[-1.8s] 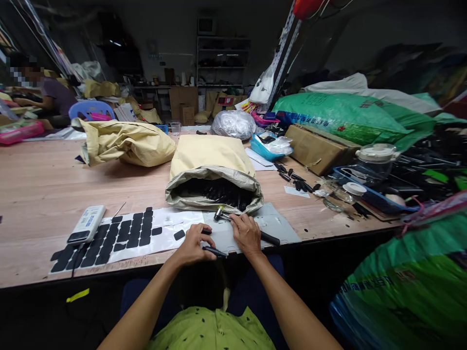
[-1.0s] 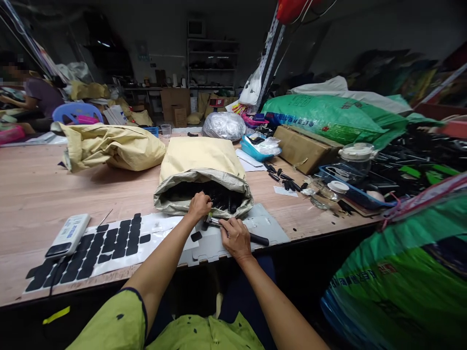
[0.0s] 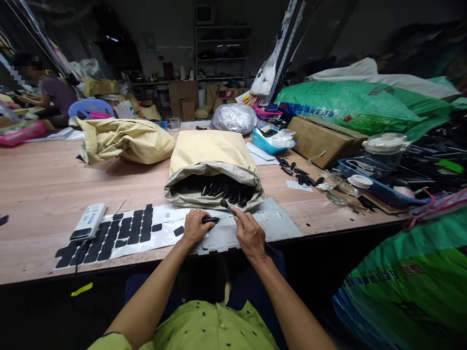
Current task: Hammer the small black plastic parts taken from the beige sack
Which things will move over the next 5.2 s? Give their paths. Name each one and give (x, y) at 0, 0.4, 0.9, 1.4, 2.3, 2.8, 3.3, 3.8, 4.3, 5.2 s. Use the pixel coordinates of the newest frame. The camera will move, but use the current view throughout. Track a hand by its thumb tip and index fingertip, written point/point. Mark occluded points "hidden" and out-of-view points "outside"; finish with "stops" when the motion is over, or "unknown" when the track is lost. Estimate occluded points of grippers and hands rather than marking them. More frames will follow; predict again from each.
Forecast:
small hammer with black handle: (244, 227) (239, 234) (232, 234) (243, 225) (242, 223) (242, 223) (246, 222) (238, 234) (234, 232) (246, 226)
slim black plastic part: hidden hidden hidden hidden hidden hidden (194, 209) (211, 220) (210, 219) (213, 227)
left hand: (211, 222)/(209, 219) (214, 223)/(212, 219) (214, 223)/(212, 220) (214, 229)/(212, 225) (213, 268)/(213, 257) (205, 193)/(202, 192) (199, 210)/(199, 206) (212, 222)/(211, 217) (212, 222)/(212, 218) (213, 232)/(212, 229)
right hand: (238, 218)/(233, 209) (234, 229)/(228, 218) (227, 229)/(220, 218) (232, 217)/(227, 212) (230, 217)/(226, 212) (230, 217)/(226, 212) (235, 216)/(230, 210) (234, 228)/(228, 218) (229, 229)/(223, 218) (233, 218)/(229, 212)

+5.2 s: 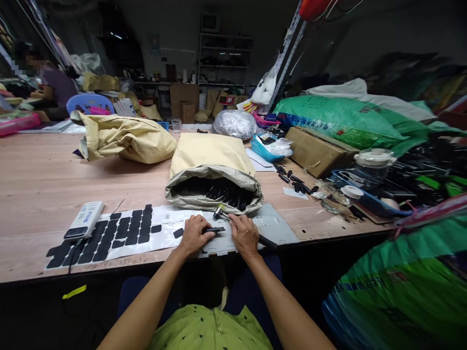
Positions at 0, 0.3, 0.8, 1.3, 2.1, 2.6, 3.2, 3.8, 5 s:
small hammer with black handle: (246, 229) (246, 229) (245, 228) (245, 229) (243, 231) (234, 237) (240, 234) (244, 229) (246, 229)
slim black plastic part: hidden hidden hidden (213, 188) (207, 220) (207, 222) (207, 222) (208, 237) hidden
left hand: (213, 234)/(213, 231) (208, 273)/(211, 265) (217, 191)/(214, 192) (213, 193)/(211, 189) (208, 223)/(208, 218) (208, 223)/(208, 219) (208, 224)/(208, 220) (209, 239)/(210, 235) (214, 221)/(213, 224)
right hand: (234, 221)/(230, 215) (233, 221)/(230, 214) (233, 221)/(230, 214) (233, 221)/(230, 214) (236, 224)/(232, 214) (230, 230)/(225, 220) (231, 224)/(226, 215) stops

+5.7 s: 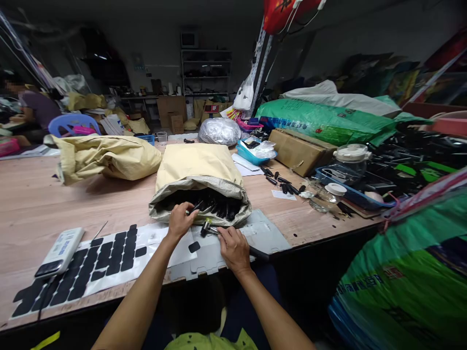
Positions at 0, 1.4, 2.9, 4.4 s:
small hammer with black handle: (234, 242) (216, 255) (233, 237) (232, 238)
slim black plastic part: (193, 208) (195, 238) hidden hidden
left hand: (197, 211)/(194, 210) (199, 241)/(198, 239) (202, 262)/(198, 269) (196, 243)/(194, 239)
right hand: (221, 235)/(217, 228) (211, 248)/(204, 236) (218, 231)/(215, 225) (219, 231)/(215, 225)

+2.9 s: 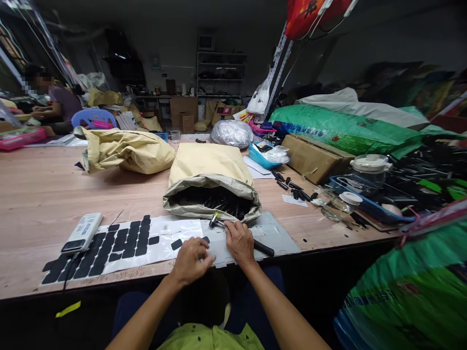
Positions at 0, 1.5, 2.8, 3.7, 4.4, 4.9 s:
small hammer with black handle: (242, 235) (241, 236) (222, 252) (241, 238) stops
slim black plastic part: hidden (206, 234) (200, 232) (212, 263) hidden hidden
left hand: (212, 255)/(207, 261) (205, 238)/(204, 233) (207, 237)/(205, 235) (210, 269)/(209, 261) (211, 255)/(211, 250) (211, 206)/(210, 206)
right hand: (228, 228)/(225, 222) (228, 229)/(225, 223) (219, 244)/(213, 233) (227, 230)/(225, 224) stops

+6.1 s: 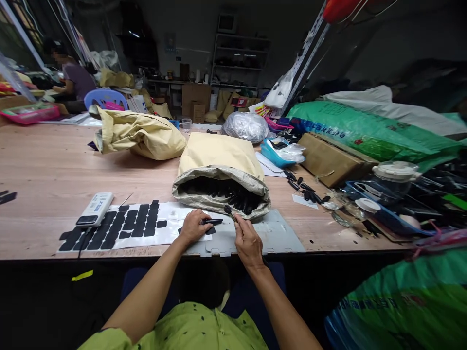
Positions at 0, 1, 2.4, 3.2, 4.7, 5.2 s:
left hand: (212, 224)/(212, 220) (212, 224)/(213, 221) (216, 281)/(218, 273) (222, 191)/(220, 190) (214, 222)/(214, 220) (214, 222)/(214, 219)
right hand: (238, 224)/(234, 213) (230, 226)/(225, 217) (232, 222)/(230, 217) (232, 222)/(230, 217) (236, 231)/(231, 218) (232, 229)/(226, 218)

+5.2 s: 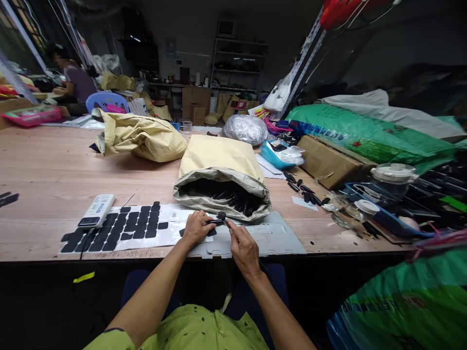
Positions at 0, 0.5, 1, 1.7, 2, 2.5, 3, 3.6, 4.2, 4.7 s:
small hammer with black handle: (238, 239) (249, 234) (249, 233) (249, 235) (249, 233) (249, 233) (251, 234) (239, 239) (244, 238) (247, 229)
slim black plastic part: (215, 222) (215, 223) (215, 256) hidden hidden hidden hidden hidden hidden hidden
slim black plastic part: hidden hidden hidden hidden hidden (221, 194) (213, 221) stops
left hand: (214, 224)/(214, 221) (214, 226)/(214, 222) (213, 260)/(215, 254) (232, 204)/(230, 207) unknown
right hand: (233, 231)/(227, 220) (237, 222)/(234, 215) (235, 223)/(233, 217) (235, 223)/(233, 218) (235, 224)/(233, 218) (236, 224)/(233, 218) (240, 222)/(237, 217) (235, 230)/(229, 221) (233, 224)/(228, 217) (233, 221)/(232, 217)

